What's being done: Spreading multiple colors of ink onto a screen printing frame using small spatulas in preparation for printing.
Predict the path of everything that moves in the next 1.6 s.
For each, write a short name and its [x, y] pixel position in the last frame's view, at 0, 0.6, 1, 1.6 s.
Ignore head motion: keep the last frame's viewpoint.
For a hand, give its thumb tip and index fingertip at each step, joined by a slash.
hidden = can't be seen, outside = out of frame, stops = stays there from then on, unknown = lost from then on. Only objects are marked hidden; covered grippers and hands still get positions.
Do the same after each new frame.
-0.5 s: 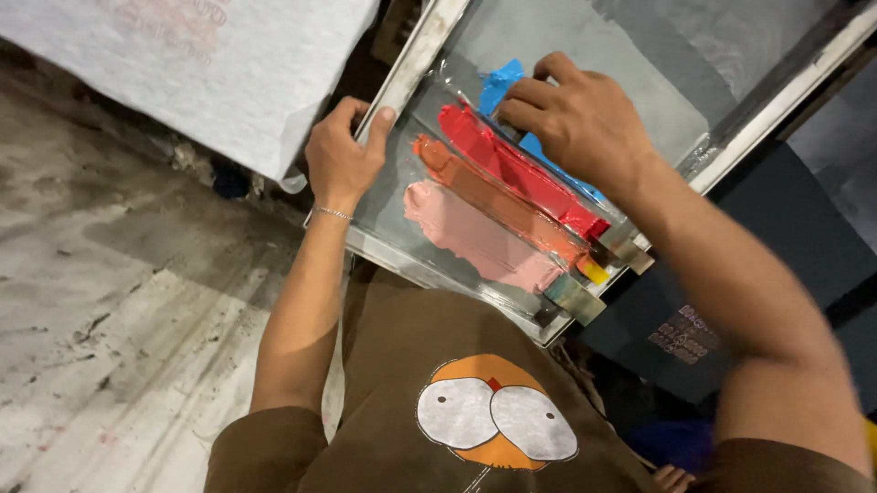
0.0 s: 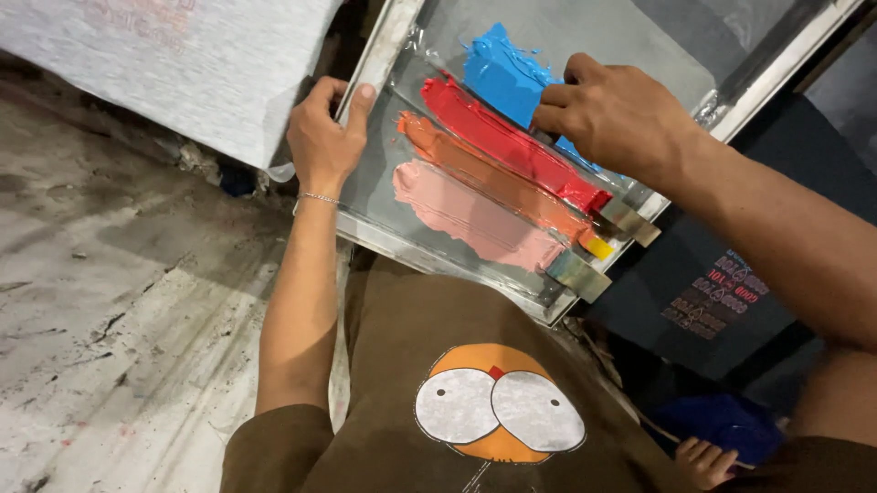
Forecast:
screen printing frame: [559, 120] [571, 121] [593, 97] [563, 118]
dark spatula with red blade for blue ink: [550, 134] [609, 155] [675, 141] [688, 184]
left hand: [367, 87]/[352, 101] [366, 89]/[352, 104] [366, 90]/[350, 97] [327, 96]/[314, 88]
right hand: [567, 115]/[553, 128] [627, 151]/[601, 158] [668, 151]/[698, 121] [703, 184]/[711, 170]

